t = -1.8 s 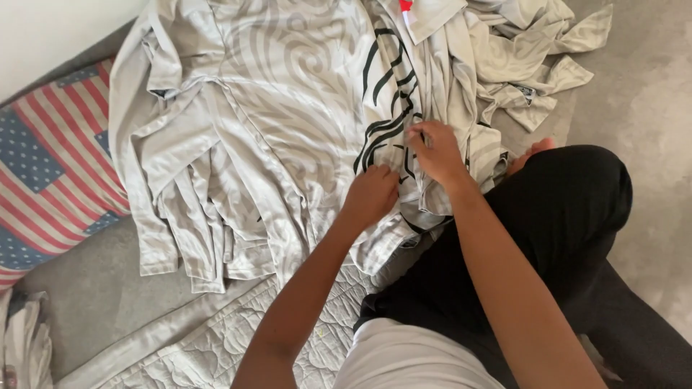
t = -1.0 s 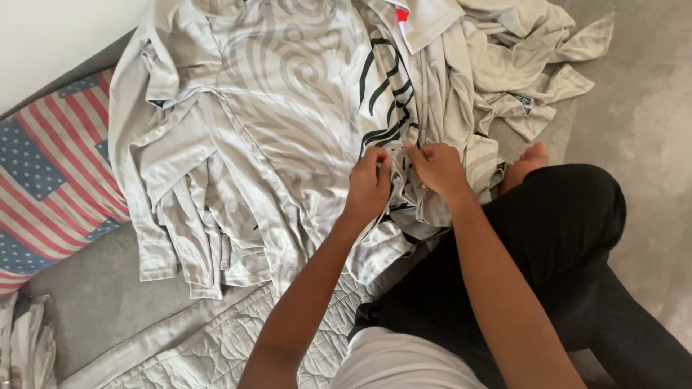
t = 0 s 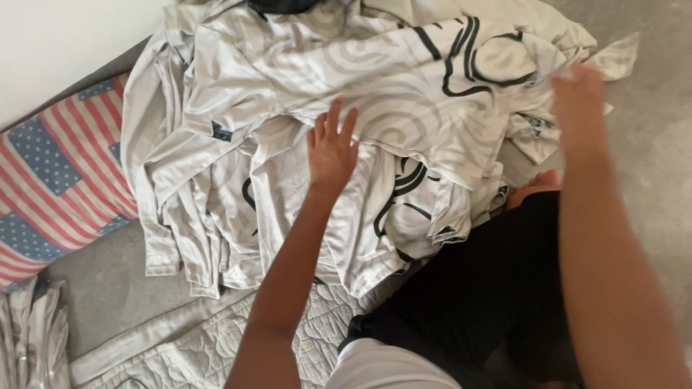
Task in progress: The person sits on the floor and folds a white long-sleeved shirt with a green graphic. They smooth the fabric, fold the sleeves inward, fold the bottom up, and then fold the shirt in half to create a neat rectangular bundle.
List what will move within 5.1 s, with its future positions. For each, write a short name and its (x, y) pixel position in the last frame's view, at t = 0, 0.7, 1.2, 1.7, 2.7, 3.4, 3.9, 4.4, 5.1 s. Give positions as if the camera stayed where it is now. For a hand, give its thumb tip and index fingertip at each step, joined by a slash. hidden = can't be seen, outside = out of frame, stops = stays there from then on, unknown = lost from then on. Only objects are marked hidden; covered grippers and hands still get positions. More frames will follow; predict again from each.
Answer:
white shirt with green graphic and dark collar: (384, 81) (389, 83) (410, 78) (439, 94) (443, 114) (423, 113) (383, 93) (542, 110) (500, 122)
left hand: (355, 141)/(354, 110) (398, 145)/(392, 112) (306, 129)/(310, 99) (354, 160)/(359, 132) (356, 207)/(362, 176) (350, 198)/(358, 177) (313, 138)/(316, 123) (459, 132)/(467, 139) (436, 111)/(423, 99)
right hand: (556, 78)/(573, 66) (455, 157)/(469, 149) (533, 99)/(543, 107) (599, 92)/(577, 80) (561, 98)/(575, 78) (544, 100)/(554, 75) (500, 64)/(505, 40) (609, 197)/(652, 180) (618, 111)/(622, 109)

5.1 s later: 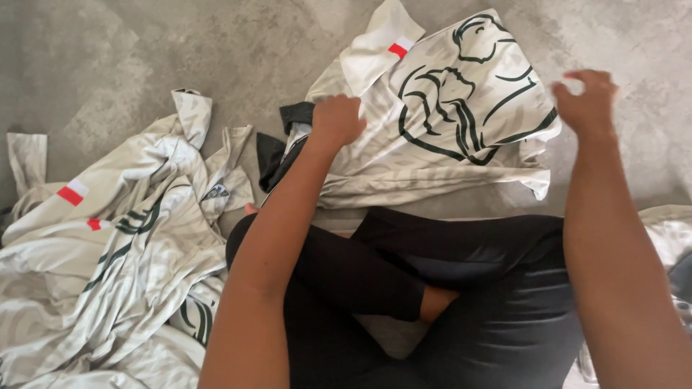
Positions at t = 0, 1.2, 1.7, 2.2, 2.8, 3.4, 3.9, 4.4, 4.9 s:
white shirt with green graphic and dark collar: (432, 119) (431, 97) (436, 91) (434, 88) (427, 72) (428, 64) (422, 69) (417, 86) (424, 96)
left hand: (365, 120)/(352, 111) (298, 3)/outside outside (340, 13)/outside (356, 42)/(340, 9) (363, 51)/(348, 22) (306, 106)/(290, 85) (301, 153)/(283, 147) (298, 156)/(301, 150)
right hand: (558, 84)/(564, 81) (555, 15)/(572, 7) unknown

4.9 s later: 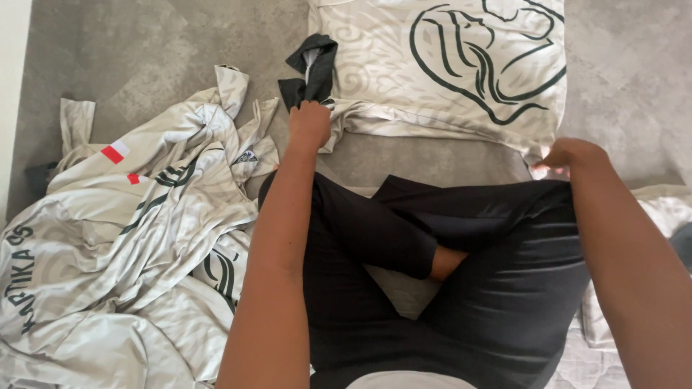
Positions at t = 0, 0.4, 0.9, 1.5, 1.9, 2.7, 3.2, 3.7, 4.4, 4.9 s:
white shirt with green graphic and dark collar: (438, 70) (436, 71) (436, 93) (437, 88) (437, 83) (427, 78) (410, 73) (405, 61) (401, 69) (403, 69)
left hand: (322, 122)/(325, 118) (327, 94)/(322, 102) (349, 167)/(327, 162) (348, 130)/(342, 115) (354, 115)/(349, 92) (290, 79)/(278, 83) (277, 74)/(276, 82) (297, 71)/(280, 90) (290, 78)/(290, 78) (291, 86)/(292, 90)
right hand: (531, 166)/(555, 162) (568, 114)/(567, 112) (543, 155)/(560, 168) (537, 125)/(547, 111) (525, 88)/(539, 69) (512, 53)/(530, 37) (343, 78)/(339, 62) (304, 48)/(302, 33) (305, 40)/(314, 43) (290, 52)/(292, 54)

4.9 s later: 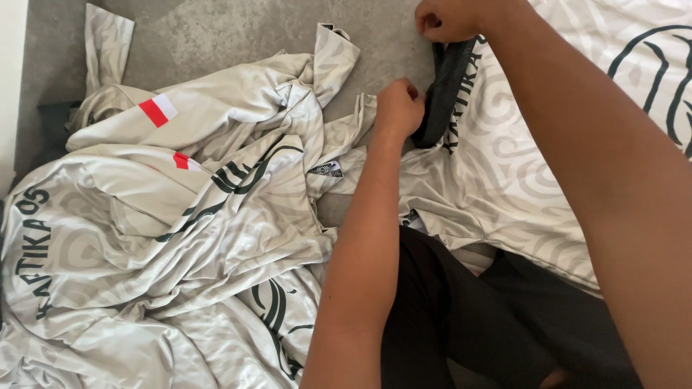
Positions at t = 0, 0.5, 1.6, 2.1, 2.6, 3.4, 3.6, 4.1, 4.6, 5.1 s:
white shirt with green graphic and dark collar: (600, 135) (602, 129) (587, 131) (589, 136) (618, 142) (644, 112) (620, 115) (643, 119) (645, 126) (620, 119)
left hand: (418, 95)/(417, 99) (420, 75)/(413, 94) (423, 118)/(399, 103) (417, 110)/(396, 90) (464, 101)/(452, 58) (531, 2)/outside outside (532, 76)/(519, 31) (515, 83)/(510, 35) (485, 121)/(466, 123)
right hand: (426, 33)/(425, 34) (471, 1)/outside (411, 82)/(410, 38) (444, 77)/(441, 39) outside outside outside outside outside outside

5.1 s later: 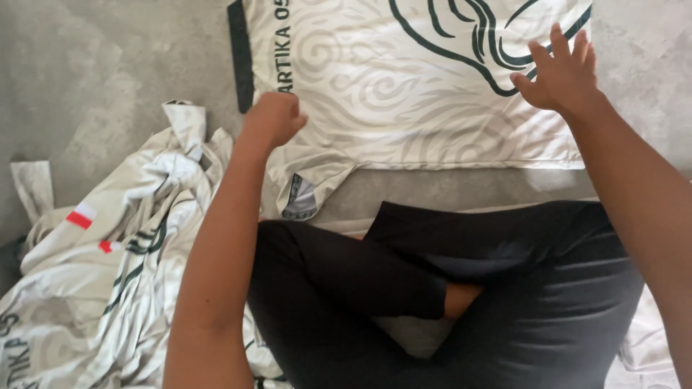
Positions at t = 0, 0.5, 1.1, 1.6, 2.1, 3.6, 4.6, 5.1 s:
white shirt with green graphic and dark collar: (416, 65) (414, 81) (417, 93) (417, 99) (419, 97) (421, 93) (416, 91) (417, 101)
left hand: (302, 115)/(291, 123) (335, 188)/(326, 171) (341, 206)/(343, 185) (312, 183)/(309, 181) (316, 199)/(304, 198) (356, 230)/(342, 200) (335, 202)/(331, 196) (332, 218)/(322, 207)
right hand: (513, 76)/(533, 44) (437, 180)/(438, 169) (441, 192)/(440, 184) (422, 202)/(421, 197) (356, 196)/(364, 192) (481, 172)/(491, 156) (562, 167)/(561, 157) (565, 175)/(572, 163)

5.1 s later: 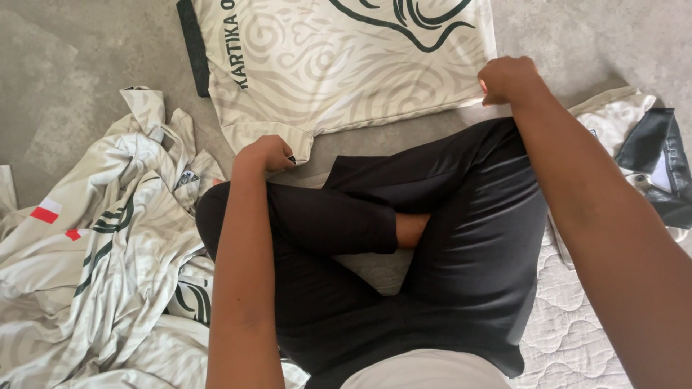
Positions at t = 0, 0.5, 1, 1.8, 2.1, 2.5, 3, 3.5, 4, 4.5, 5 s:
white shirt with green graphic and dark collar: (346, 49) (345, 51) (346, 50) (355, 59) (354, 41) (355, 21) (355, 25) (353, 25) (350, 24) (350, 32) (353, 27)
left hand: (288, 167)/(276, 152) (289, 136)/(278, 142) (260, 163)/(258, 161) (246, 144)/(255, 139) (234, 86)/(233, 83) (229, 17)/(217, 22) (236, 57)/(235, 56) (242, 68)/(210, 58) (216, 50)/(215, 54) (223, 72)/(221, 73) (220, 67)/(218, 72)
right hand: (484, 104)/(490, 95) (487, 92)/(487, 84) (499, 96)/(503, 95) (490, 96)/(489, 94) (493, 41)/(496, 42) (494, 14)/(503, 10) (501, 21)/(493, 18) (491, 23)/outside (510, 9)/(520, 9) (495, 26)/(497, 8) (502, 20)/(499, 8)

